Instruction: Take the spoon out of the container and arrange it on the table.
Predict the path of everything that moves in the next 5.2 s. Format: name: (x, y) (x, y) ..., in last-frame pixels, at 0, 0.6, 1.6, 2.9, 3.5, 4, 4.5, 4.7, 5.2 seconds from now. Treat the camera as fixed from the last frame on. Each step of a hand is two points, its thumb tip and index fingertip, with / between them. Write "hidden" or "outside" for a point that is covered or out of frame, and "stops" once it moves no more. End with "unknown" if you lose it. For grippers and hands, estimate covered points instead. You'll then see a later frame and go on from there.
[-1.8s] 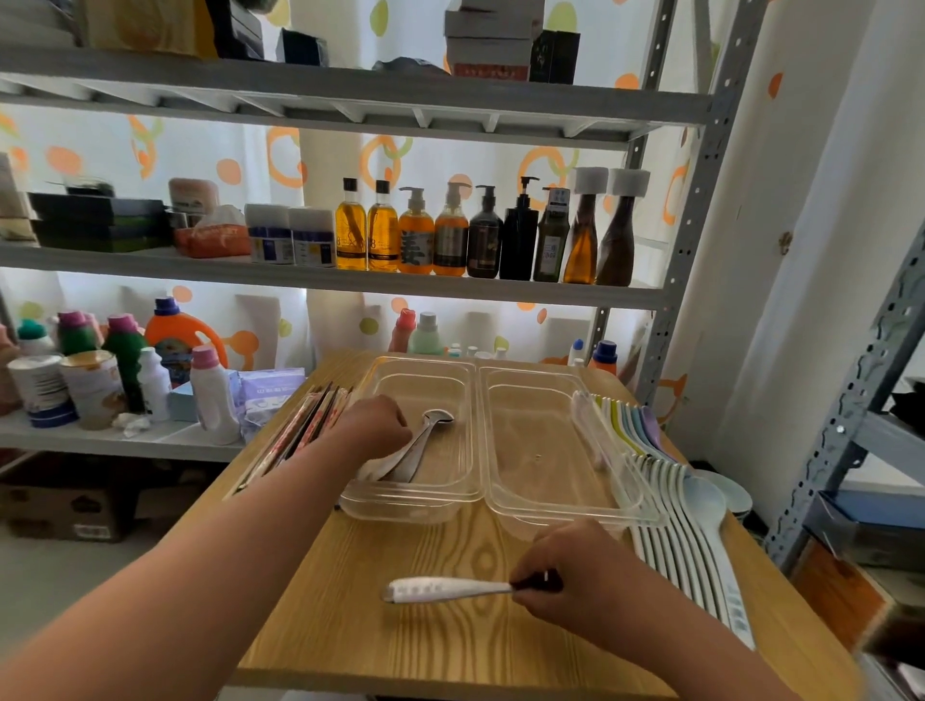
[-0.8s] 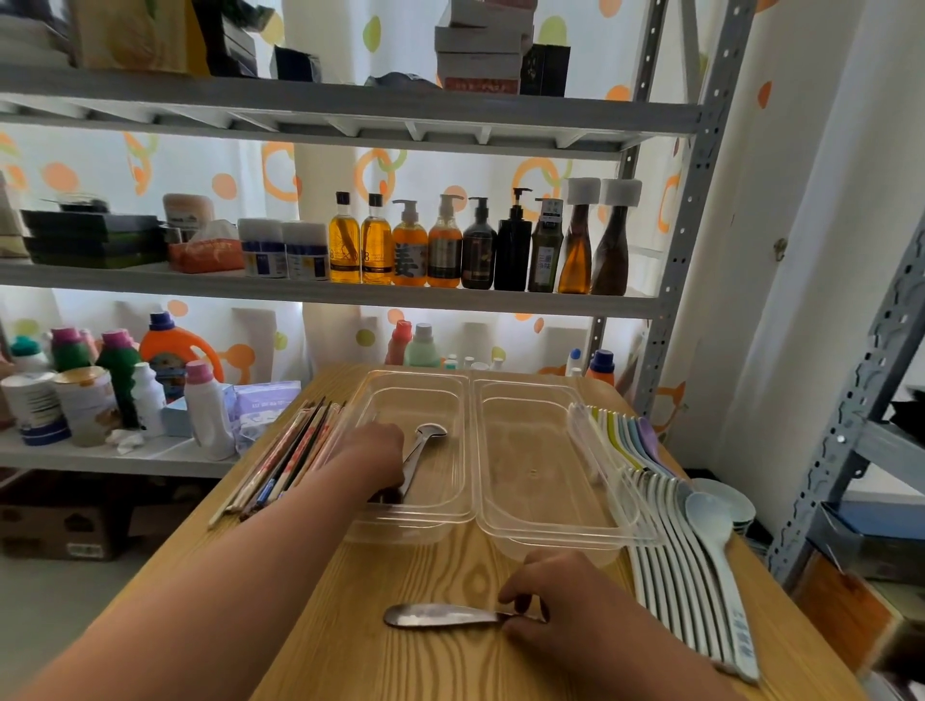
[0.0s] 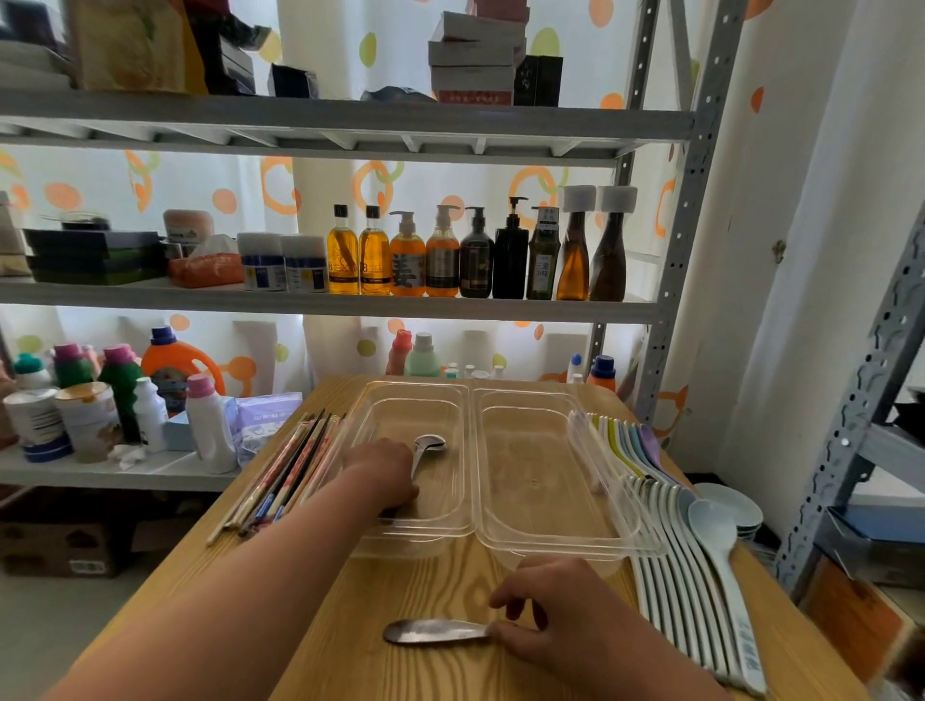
metal spoon: (415, 461) (401, 416) (519, 483) (496, 626) stops
metal spoon: (392, 478) (392, 478) (392, 478) (392, 478) (392, 478) (391, 459) (393, 440) (423, 431) (462, 538)
left hand: (416, 479)/(399, 460) (387, 429)/(381, 421) (483, 479)/(484, 505) (412, 456)/(402, 451) (386, 483)/(390, 462) (378, 493)/(384, 469) (396, 438)/(395, 437) (430, 429)/(431, 433) (477, 514)/(486, 529)
right hand: (471, 615)/(463, 580) (474, 595)/(465, 576) (515, 483)/(504, 468) (482, 623)/(475, 606) (479, 614)/(471, 581) (455, 576)/(451, 566) (472, 523)/(464, 520) (487, 497)/(474, 465) (485, 520)/(480, 508)

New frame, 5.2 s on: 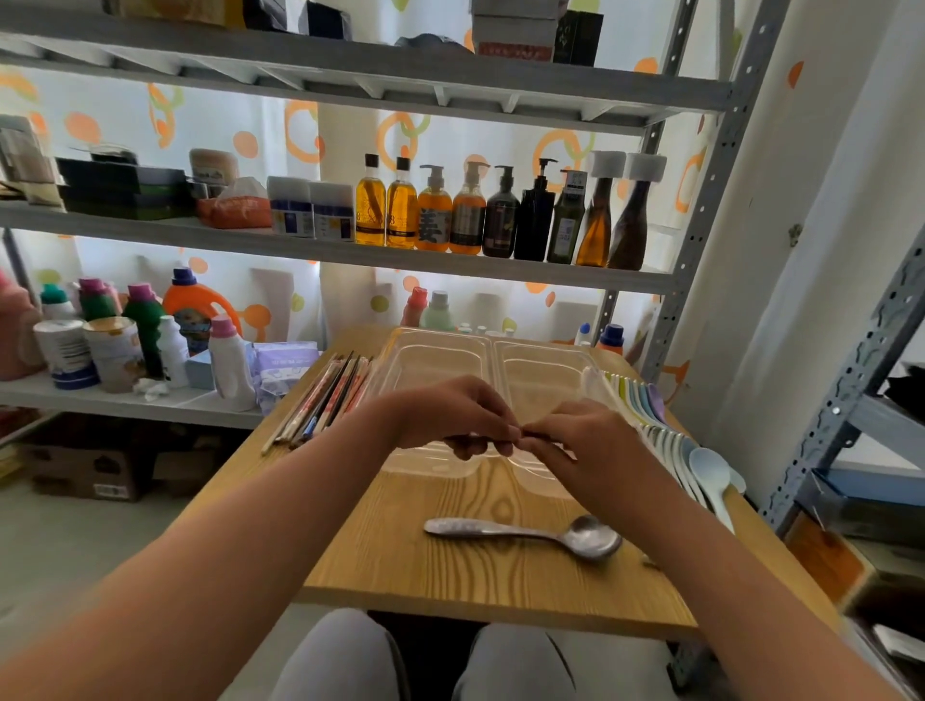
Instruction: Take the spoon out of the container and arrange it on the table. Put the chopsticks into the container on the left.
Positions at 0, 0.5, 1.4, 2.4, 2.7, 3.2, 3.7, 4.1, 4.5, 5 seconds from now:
metal spoon: (517, 437) (523, 503) (518, 529) (497, 528) stops
bunch of wrapped and dark chopsticks: (303, 400) (303, 400) (303, 400) (303, 400) (303, 400) (303, 400) (309, 368) (300, 368) (298, 363) (407, 344)
left hand: (513, 435)/(520, 448) (484, 386)/(494, 393) (468, 415)/(460, 419) (428, 352)/(436, 352) (312, 371)/(311, 379) (322, 397)/(296, 398) (317, 406)/(298, 391) (301, 393)/(292, 391) (309, 382)/(300, 388) (419, 365)/(417, 372)
right hand: (522, 438)/(516, 431) (531, 500)/(518, 487) (527, 531)/(512, 517) (443, 401)/(433, 401) (397, 390)/(389, 390) (381, 375)/(374, 374) (387, 380)/(380, 377) (389, 380)/(382, 377) (381, 372)/(373, 367) (411, 332)/(412, 342)

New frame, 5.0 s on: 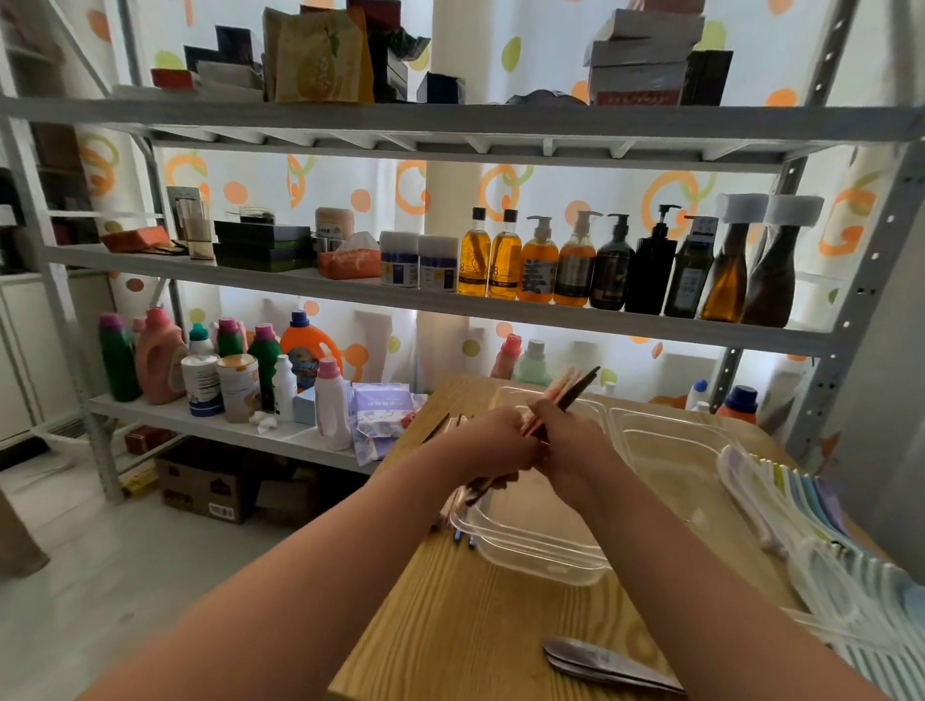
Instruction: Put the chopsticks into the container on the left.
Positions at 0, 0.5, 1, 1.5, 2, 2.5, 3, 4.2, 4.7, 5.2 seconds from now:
bunch of wrapped and dark chopsticks: (535, 426) (563, 413) (510, 462) (519, 478) stops
bunch of wrapped and dark chopsticks: (434, 471) (434, 471) (434, 471) (434, 471) (434, 471) (446, 453) (447, 452) (573, 433) (575, 450) (559, 495)
left hand: (537, 442)/(534, 449) (482, 391)/(485, 400) (426, 412)/(430, 423) (435, 445)/(398, 446) (448, 465)/(428, 463) (434, 465)/(426, 456) (445, 473)/(425, 459) (567, 456)/(570, 446) (452, 405)/(459, 423) (461, 463)/(438, 466)
right hand: (529, 403)/(526, 412) (567, 399)/(567, 389) (526, 457)/(520, 455) (529, 447)/(522, 446) (531, 440)/(516, 444) (537, 447)/(518, 445) (535, 445)/(525, 441) (553, 421)/(549, 419) (563, 444)/(557, 430) (542, 445)/(561, 424)

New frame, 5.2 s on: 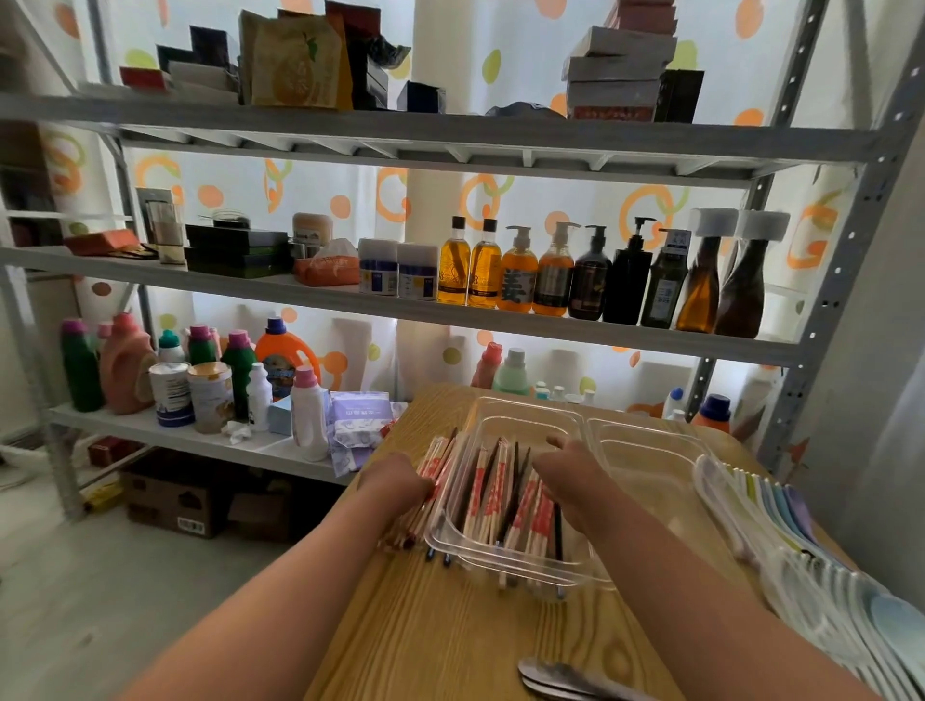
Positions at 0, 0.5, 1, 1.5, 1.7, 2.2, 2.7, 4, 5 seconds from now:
bunch of wrapped and dark chopsticks: (533, 512) (543, 529) stops
bunch of paper-wrapped chopsticks: (429, 473) (427, 465) (404, 463) (466, 421) (512, 439) (536, 442) (525, 501) stops
bunch of wrapped and blue chopsticks: (447, 493) (447, 493) (447, 493) (447, 493) (447, 493) (447, 493) (447, 493) (433, 472) (393, 455)
left hand: (437, 477)/(414, 480) (422, 497)/(405, 478) (410, 477)/(398, 473) (478, 434)/(474, 439) (514, 456)/(517, 459) (508, 402)/(513, 410) (416, 439)/(420, 437) (436, 490)/(397, 457) (401, 470)/(390, 466)
right hand: (519, 458)/(538, 436) (514, 460)/(522, 438) (512, 463)/(514, 445) (498, 422)/(487, 436) (498, 430)/(477, 445) (532, 417)/(526, 423) (516, 463)/(503, 465) (540, 455)/(512, 453) (537, 456)/(510, 458)

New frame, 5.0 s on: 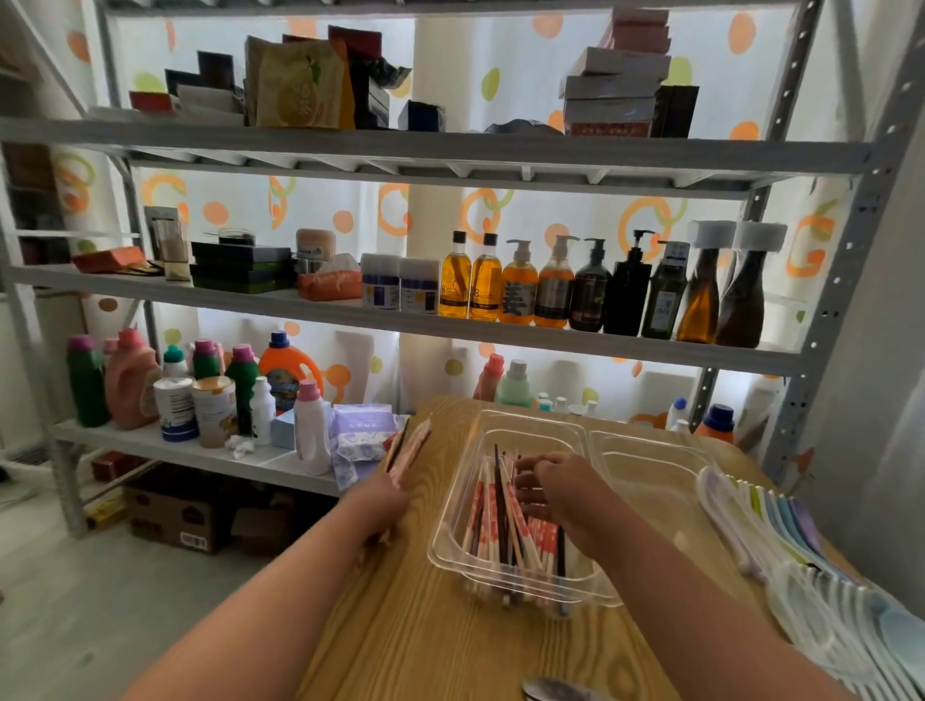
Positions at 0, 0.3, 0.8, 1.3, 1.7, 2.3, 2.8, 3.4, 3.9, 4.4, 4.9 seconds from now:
bunch of wrapped and blue chopsticks: (396, 471) (449, 418) (518, 513) (525, 533) stops
left hand: (404, 485)/(393, 481) (456, 429)/(452, 440) (517, 464)/(511, 468) (498, 433)/(502, 427) (508, 457)/(510, 450) (509, 464)/(513, 457) (524, 494)/(525, 492) (544, 516)/(539, 508) (527, 505)/(525, 499) (522, 497)/(512, 500) (533, 512)/(521, 517)
right hand: (539, 471)/(512, 473) (542, 459)/(515, 458) (576, 474)/(547, 471) (581, 465)/(563, 459) (544, 466)/(531, 471) (534, 477)/(526, 484) (537, 488)/(529, 488) (539, 486)/(530, 471) (541, 493)/(533, 495) (533, 502)/(530, 502) (534, 495)/(530, 491)

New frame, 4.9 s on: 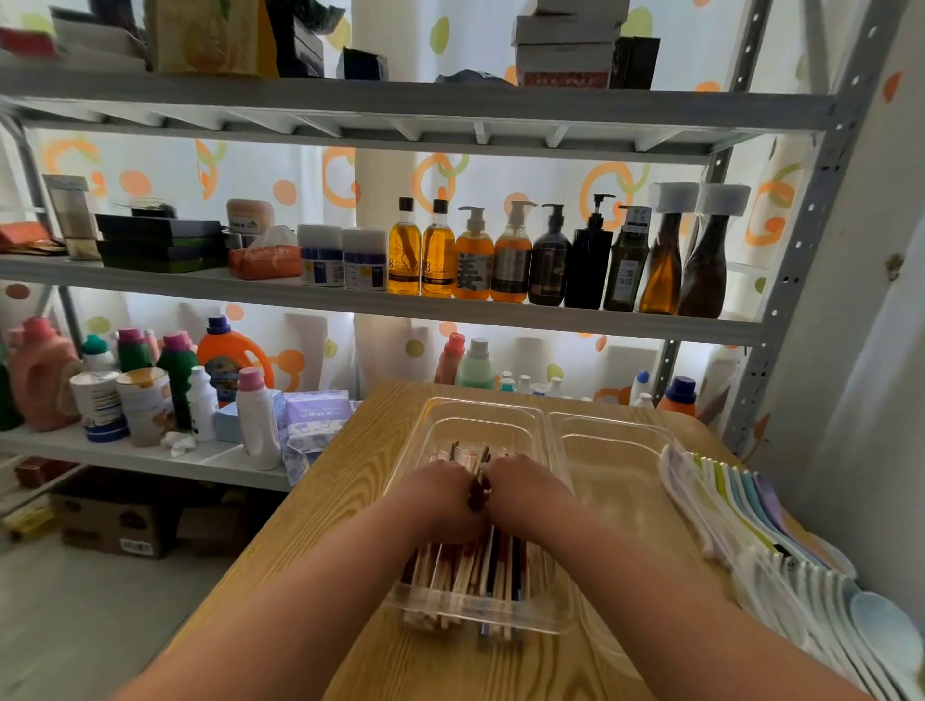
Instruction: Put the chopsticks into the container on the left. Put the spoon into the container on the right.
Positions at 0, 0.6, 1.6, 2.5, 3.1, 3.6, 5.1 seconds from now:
left hand: (483, 508)/(471, 515) (476, 494)/(472, 477) (482, 488)/(479, 470) (462, 467)/(460, 465) (459, 481)/(457, 476) (480, 447)/(480, 443) (747, 506)/(740, 487)
right hand: (485, 489)/(482, 484) (492, 498)/(486, 482) (483, 502)/(478, 490) (493, 503)/(490, 478) (486, 497)/(490, 492) (523, 460)/(515, 459) (765, 492)/(797, 526)

